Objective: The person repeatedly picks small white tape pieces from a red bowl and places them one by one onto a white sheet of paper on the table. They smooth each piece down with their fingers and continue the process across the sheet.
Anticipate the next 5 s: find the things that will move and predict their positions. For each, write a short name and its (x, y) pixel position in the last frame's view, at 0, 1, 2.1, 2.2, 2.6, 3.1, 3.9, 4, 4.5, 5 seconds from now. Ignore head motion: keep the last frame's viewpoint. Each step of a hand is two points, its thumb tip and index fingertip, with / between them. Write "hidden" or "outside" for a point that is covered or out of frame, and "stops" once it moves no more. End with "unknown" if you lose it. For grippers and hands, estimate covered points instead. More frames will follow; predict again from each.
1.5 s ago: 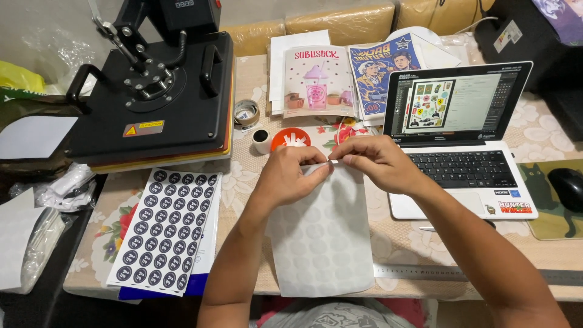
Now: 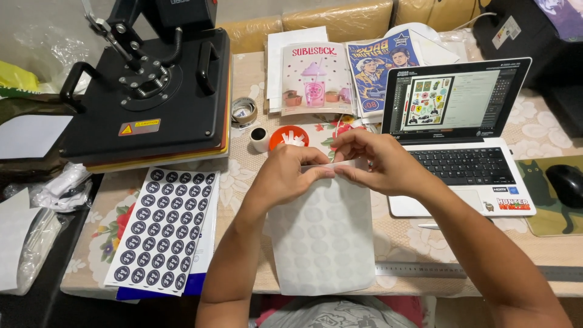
white paper sheet with faint oval pattern: (322, 229) (319, 224) (329, 213) (335, 222) (318, 217) stops
left hand: (331, 172)/(332, 166) (323, 169)/(324, 163) (253, 185)/(252, 185) (263, 196)/(260, 196) (262, 203)/(257, 206) (265, 207)/(259, 202) (269, 193)/(258, 186) (275, 173)/(273, 171) (284, 149)/(286, 143) (276, 133)/(279, 130)
right hand: (337, 171)/(333, 149) (354, 175)/(353, 139) (370, 188)/(367, 178) (367, 182)/(365, 174) (352, 181)/(339, 169) (360, 179)/(351, 161) (360, 175)/(349, 162) (352, 174)/(343, 161) (338, 194)/(339, 186) (326, 169)/(326, 161)

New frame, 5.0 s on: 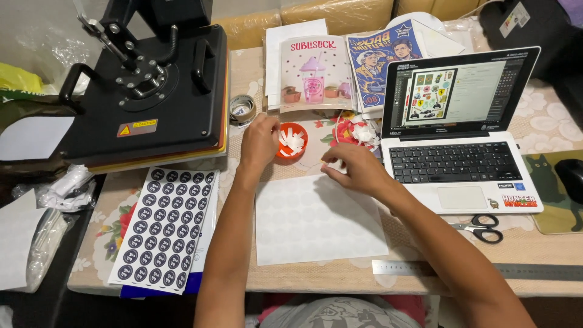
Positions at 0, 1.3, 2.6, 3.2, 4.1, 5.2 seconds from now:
small white tape piece: (278, 133) (333, 157) (382, 212) (372, 214) (351, 180) (289, 176)
left hand: (275, 133)/(277, 130) (328, 169)/(317, 156) (350, 124)/(370, 117) (271, 190)/(262, 173) (275, 186)/(271, 173) (283, 191)/(285, 173)
right hand: (325, 169)/(325, 161) (344, 159)/(335, 159) (393, 201)/(389, 195) (383, 200)/(374, 203) (358, 174)/(352, 171) (295, 170)/(290, 172)

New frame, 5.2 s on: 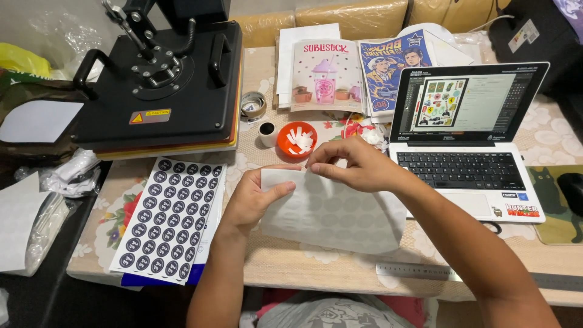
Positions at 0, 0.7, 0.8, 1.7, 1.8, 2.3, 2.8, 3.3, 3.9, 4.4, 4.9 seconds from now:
white paper sheet with faint oval pattern: (332, 208) (335, 204) (332, 204) (336, 209) (338, 209) (318, 195) (316, 207) stops
small white tape piece: (305, 171) (302, 176) (302, 176) (303, 188) (303, 188) hidden hidden hidden hidden hidden hidden
left hand: (298, 186)/(300, 169) (287, 189)/(293, 172) (287, 188)/(293, 171) (286, 193)/(285, 173) (288, 191)/(286, 173) (261, 191)/(256, 178) (264, 183)/(249, 167) (267, 192)/(252, 164) (267, 193)/(258, 168) (283, 145)/(289, 138) (298, 147)/(298, 141)
right hand: (312, 166)/(307, 167) (310, 192)/(302, 179) (311, 196)/(301, 183) (303, 190)/(300, 172) (303, 188)/(299, 170) (382, 186)/(386, 169) (369, 201)/(371, 191) (365, 198)/(373, 171) (353, 206)/(351, 181) (340, 198)/(336, 187) (343, 196)/(342, 190)

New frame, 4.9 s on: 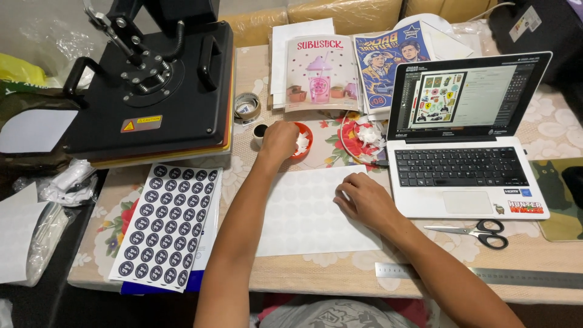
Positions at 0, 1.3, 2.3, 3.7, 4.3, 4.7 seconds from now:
small white tape piece: hidden hidden (293, 135) (326, 154) (329, 163) (333, 166)
left hand: (294, 147)/(294, 141) (287, 143)/(289, 140) (285, 137)/(289, 131) (316, 155)/(320, 150) (324, 162)/(326, 160) (327, 162)/(329, 165)
right hand: (339, 198)/(338, 191) (338, 200)/(337, 192) (328, 170)/(327, 160) (333, 153)/(332, 141) (338, 162)/(334, 150) (340, 164)/(343, 154)

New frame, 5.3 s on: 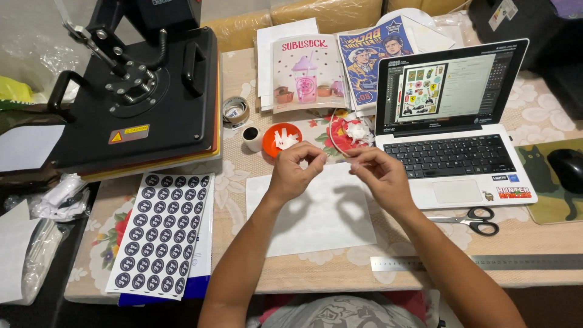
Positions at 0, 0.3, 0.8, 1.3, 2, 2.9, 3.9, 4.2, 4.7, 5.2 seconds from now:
small white tape piece: (346, 163) (372, 160) (356, 184) (351, 192) (352, 186) (327, 165) (333, 170) (329, 167) (328, 165) hidden
left hand: (324, 156)/(326, 159) (337, 135)/(340, 136) (345, 135)/(349, 132) (306, 201)/(309, 167) (307, 202)/(311, 169) (321, 176)/(322, 169) (324, 171)/(325, 165) (322, 169)/(324, 166) (321, 169)/(325, 165) (327, 177)/(330, 171)
right hand: (350, 167)/(352, 163) (381, 164)/(383, 162) (364, 183)/(364, 176) (358, 192)/(359, 176) (360, 189)/(356, 174) (337, 165)/(325, 155) (341, 177)/(336, 167) (341, 179)/(331, 168) (337, 186)/(334, 180) (332, 180)/(327, 166)

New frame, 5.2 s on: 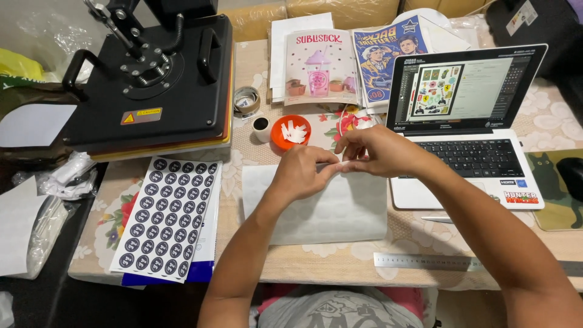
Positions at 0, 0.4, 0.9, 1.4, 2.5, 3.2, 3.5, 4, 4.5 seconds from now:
white paper sheet with faint oval pattern: (316, 202) (314, 201) (316, 193) (321, 184) (338, 141) (345, 204) (333, 200) (331, 193) (325, 151)
left hand: (338, 168)/(342, 162) (338, 170)/(341, 163) (300, 174)/(305, 162) (288, 171)/(290, 157) (278, 178)/(273, 169) (295, 178)/(297, 175) (296, 176)/(295, 175) (290, 170)/(290, 169) (300, 162)/(283, 125)
right hand: (343, 171)/(338, 157) (343, 170)/(338, 151) (352, 163)/(345, 140) (358, 158)/(353, 128) (416, 133)/(416, 116) (363, 168)/(360, 156) (367, 165)/(367, 167) (368, 160)/(365, 161) (358, 171)/(364, 160)

